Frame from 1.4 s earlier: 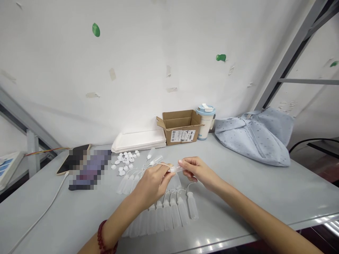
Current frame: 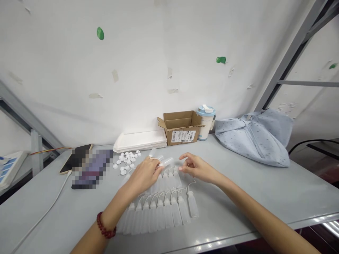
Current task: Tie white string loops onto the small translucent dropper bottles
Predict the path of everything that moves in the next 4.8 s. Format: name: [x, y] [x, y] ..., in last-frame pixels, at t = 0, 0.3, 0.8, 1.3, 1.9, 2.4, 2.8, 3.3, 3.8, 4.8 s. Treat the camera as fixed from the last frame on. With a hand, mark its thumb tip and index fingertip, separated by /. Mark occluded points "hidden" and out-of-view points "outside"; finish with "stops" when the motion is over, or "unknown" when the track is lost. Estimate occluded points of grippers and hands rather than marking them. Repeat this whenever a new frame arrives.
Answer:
translucent dropper bottle: [167, 162] [157, 160] [156, 162] [156, 162] [156, 162] hidden hidden hidden hidden hidden
translucent dropper bottle: [193, 205] [193, 204] [199, 208] [187, 173] [181, 164] [174, 169] [175, 174] [178, 177] [179, 170] [176, 166]
left hand: [163, 166]/[159, 173] [155, 163]/[150, 171] [145, 159]/[143, 165] [128, 164]/[132, 161] [133, 161]/[134, 161] [168, 164]/[169, 166] [171, 168]/[172, 169] [171, 168]/[172, 172] [173, 171]/[173, 168] [173, 166]/[171, 173]
right hand: [179, 167]/[180, 163] [191, 190]/[189, 192] [195, 205]/[195, 209] [188, 174]/[188, 177] [185, 168]/[182, 175] [180, 177]/[177, 183] [179, 179]/[180, 174] [179, 176]/[176, 171] [179, 164]/[181, 166] [177, 165]/[176, 166]

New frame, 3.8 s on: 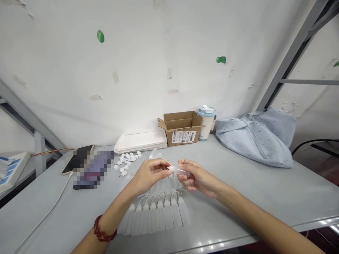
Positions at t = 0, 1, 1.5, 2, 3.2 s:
left hand: [173, 171]/[173, 169] [173, 167]/[171, 174] [172, 166]/[170, 179] [172, 166]/[172, 177] [175, 170]/[171, 187]
right hand: [179, 165]/[181, 167] [177, 166]/[175, 167] [179, 163]/[177, 169] [179, 160]/[184, 174] [178, 165]/[193, 184]

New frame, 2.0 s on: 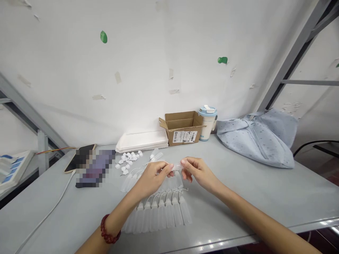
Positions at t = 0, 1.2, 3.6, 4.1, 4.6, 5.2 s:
translucent dropper bottle: [177, 167] [179, 172] [179, 155] stops
translucent dropper bottle: [179, 180] [179, 180] [179, 180] [180, 180] [182, 180] [176, 167]
left hand: [174, 165]/[173, 177] [176, 169]/[172, 186] [126, 169]/[129, 171] [126, 170]/[129, 170] [147, 161]/[147, 159] [169, 168]/[173, 166]
right hand: [181, 159]/[185, 174] [179, 164]/[194, 184] unknown

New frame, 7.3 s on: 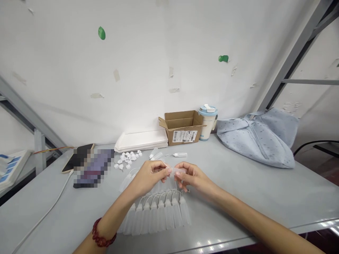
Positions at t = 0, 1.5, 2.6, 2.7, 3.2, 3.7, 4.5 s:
left hand: [172, 169]/[172, 176] [172, 169]/[173, 173] [172, 167]/[173, 175] [172, 168]/[171, 177] [170, 166]/[167, 178] [173, 169]/[166, 181] [173, 173]/[171, 181]
right hand: [175, 171]/[175, 174] [178, 164]/[182, 178] [178, 165]/[178, 177] [177, 166]/[181, 179] [178, 167]/[181, 175] [178, 166]/[185, 174] [179, 164]/[185, 175]

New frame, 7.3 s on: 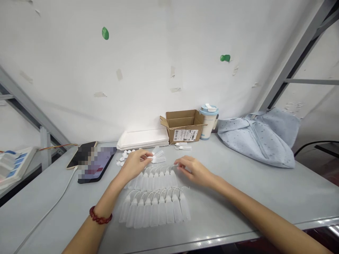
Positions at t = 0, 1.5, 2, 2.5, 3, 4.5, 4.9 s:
translucent dropper bottle: [174, 179] [174, 172] [178, 170] stops
left hand: [150, 158]/[152, 157] [170, 169]/[172, 169] [172, 170]/[171, 167] [172, 166]/[171, 178] [174, 168]/[175, 174] [174, 168]/[171, 182] [175, 169]/[170, 179]
right hand: [180, 167]/[175, 166] [183, 181]/[178, 181] [180, 168]/[180, 168] [180, 166]/[180, 168] [181, 166]/[180, 167] [180, 164]/[181, 167] [179, 163]/[182, 166]

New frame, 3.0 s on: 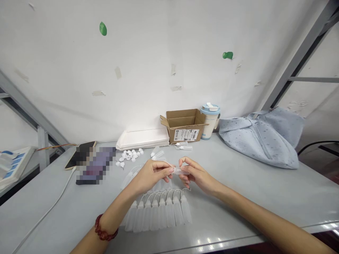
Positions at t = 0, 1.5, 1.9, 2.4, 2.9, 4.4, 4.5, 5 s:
translucent dropper bottle: [180, 171] [178, 171] [179, 170] [178, 169] [177, 169] [177, 170] [177, 170] [183, 151]
left hand: [175, 170]/[176, 175] [175, 169]/[172, 184] [175, 171]/[171, 180] [173, 164]/[169, 181] [174, 168]/[172, 177] [173, 168]/[170, 180] [173, 169]/[170, 181] [123, 159]/[124, 160]
right hand: [182, 167]/[181, 168] [181, 165]/[182, 169] [180, 164]/[183, 167] [177, 169]/[176, 169] [180, 163]/[184, 174] [179, 163]/[187, 176] [178, 164]/[186, 175] [188, 153]/[183, 148]

